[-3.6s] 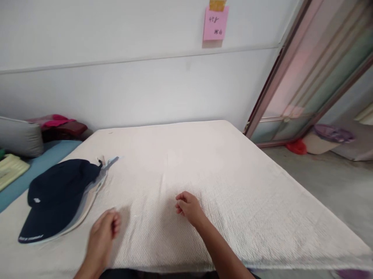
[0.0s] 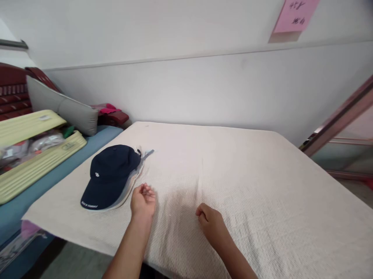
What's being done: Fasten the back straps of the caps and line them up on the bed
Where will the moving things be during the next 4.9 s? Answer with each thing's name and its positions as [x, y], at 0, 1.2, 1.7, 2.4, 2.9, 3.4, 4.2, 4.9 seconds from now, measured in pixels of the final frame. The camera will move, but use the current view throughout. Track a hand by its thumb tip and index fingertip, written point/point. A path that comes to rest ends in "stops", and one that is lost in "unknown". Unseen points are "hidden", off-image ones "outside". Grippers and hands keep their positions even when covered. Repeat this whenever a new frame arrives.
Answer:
navy baseball cap: [111, 174] [111, 174] [121, 158] [233, 204] [211, 237] [220, 250] [220, 262] [224, 268]
left hand: [147, 186]/[143, 186] [107, 200]/[106, 205] [131, 180]/[130, 183] [203, 209]/[217, 213] [192, 196]/[198, 196] [210, 217]/[209, 215] [210, 212]/[217, 211] [211, 215]/[213, 211]
right hand: [204, 215]/[200, 219] [193, 216]/[194, 223] [192, 216]/[193, 223] [261, 198]/[247, 192] [245, 258]/[223, 227] [255, 209]/[251, 205] [245, 247]/[232, 232] [245, 208]/[239, 215]

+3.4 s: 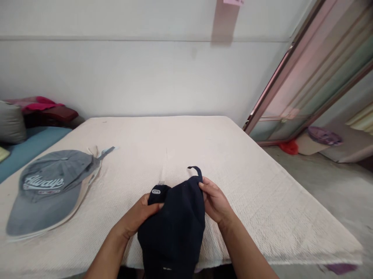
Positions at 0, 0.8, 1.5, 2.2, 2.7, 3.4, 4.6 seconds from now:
navy baseball cap: [174, 226] [173, 237] [176, 240] [176, 246] [177, 248] [179, 252] [180, 254]
left hand: [162, 200]/[164, 199] [164, 196]/[171, 193] [166, 198]/[168, 194] [167, 198]/[170, 199] [166, 199]/[168, 201] [171, 203]/[171, 208] [176, 209]/[173, 206]
right hand: [199, 182]/[198, 180] [192, 216]/[182, 207] [192, 183]/[188, 191] [190, 191]/[192, 198] [184, 200]/[187, 207] [185, 203]/[183, 209] [178, 209]/[175, 205]

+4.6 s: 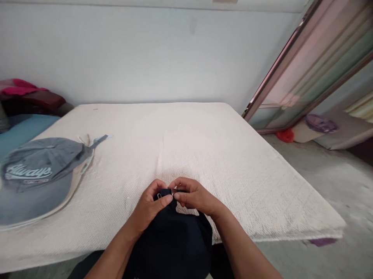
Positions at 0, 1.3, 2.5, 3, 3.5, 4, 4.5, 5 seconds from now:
navy baseball cap: [175, 239] [174, 238] [175, 243] [174, 246] [176, 249] [174, 249] [174, 218] [162, 185]
left hand: [171, 195]/[168, 193] [169, 193]/[169, 192] [172, 199]/[168, 203] [172, 202]/[166, 203] [168, 195]/[170, 209] [171, 202]/[171, 209] [151, 177]/[159, 181] [141, 179]/[142, 170]
right hand: [173, 196]/[171, 191] [176, 191]/[181, 196] [177, 194]/[181, 199] [176, 196]/[181, 201] [173, 203]/[180, 206] [175, 197]/[181, 203] [193, 171]/[192, 175] [199, 163]/[192, 172]

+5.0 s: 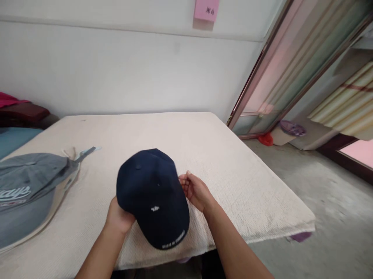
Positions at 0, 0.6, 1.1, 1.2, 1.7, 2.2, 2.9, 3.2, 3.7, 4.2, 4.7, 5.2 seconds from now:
navy baseball cap: [153, 195] [151, 173] [218, 139] [219, 138] [222, 140] stops
gray "Always" baseball cap: [24, 192] [24, 192] [24, 192] [24, 192] [24, 192] [24, 192] [24, 192] outside [53, 170] [160, 194] [144, 212] [152, 221]
left hand: [130, 190]/[131, 181] [134, 181]/[136, 171] [148, 185]/[150, 181] [149, 185]/[151, 182] [133, 188]/[130, 185] [75, 207]/[68, 208] [48, 220]/[46, 218] [28, 218]/[32, 215] [111, 189]/[111, 187] [148, 207]/[152, 202] [135, 197]/[135, 192] [137, 194]/[139, 181]
right hand: [186, 171]/[180, 181] [189, 181]/[190, 184] [228, 152]/[233, 157] [230, 151]/[235, 154] [234, 160]/[239, 158] [192, 175]/[193, 173] [188, 175]/[187, 174] [188, 175]/[187, 174] [173, 170]/[172, 173] [183, 173]/[179, 168] [179, 185]/[166, 184] [172, 187]/[170, 187]

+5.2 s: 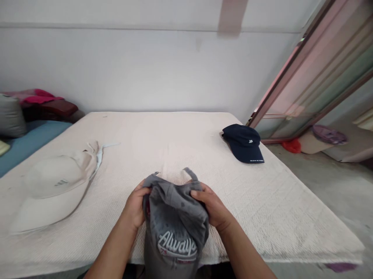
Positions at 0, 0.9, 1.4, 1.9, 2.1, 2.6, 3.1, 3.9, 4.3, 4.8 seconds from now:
gray "Always" baseball cap: [176, 225] [179, 237] [180, 239] [179, 241] [179, 242] [178, 242] [179, 243] stops
left hand: [154, 192]/[156, 179] [170, 191]/[171, 185] [169, 191]/[171, 189] [169, 194]/[170, 194] [169, 194]/[170, 193] [172, 193]/[171, 193] [169, 193]/[171, 196] [171, 195]/[170, 194] [173, 195]/[169, 197] [171, 195]/[172, 199]
right hand: [191, 190]/[189, 189] [200, 179]/[200, 179] [182, 187]/[185, 192] [178, 187]/[180, 192] [180, 185]/[183, 190] [173, 193]/[179, 195] [183, 182]/[181, 188] [181, 186]/[184, 189] [174, 195]/[178, 197] [176, 192]/[179, 194]

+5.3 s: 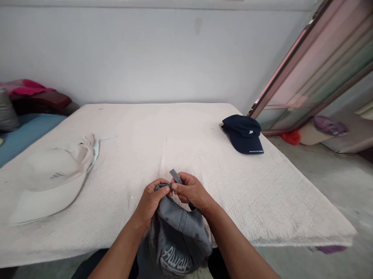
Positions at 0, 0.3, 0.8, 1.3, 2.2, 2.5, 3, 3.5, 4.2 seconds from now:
right hand: [172, 184]/[175, 185] [174, 182]/[176, 185] [175, 182]/[179, 187] [174, 183]/[177, 189] [172, 185]/[178, 191] [173, 189]/[171, 184] [173, 190]/[172, 188] [185, 180]/[186, 179] [185, 185]/[188, 182]

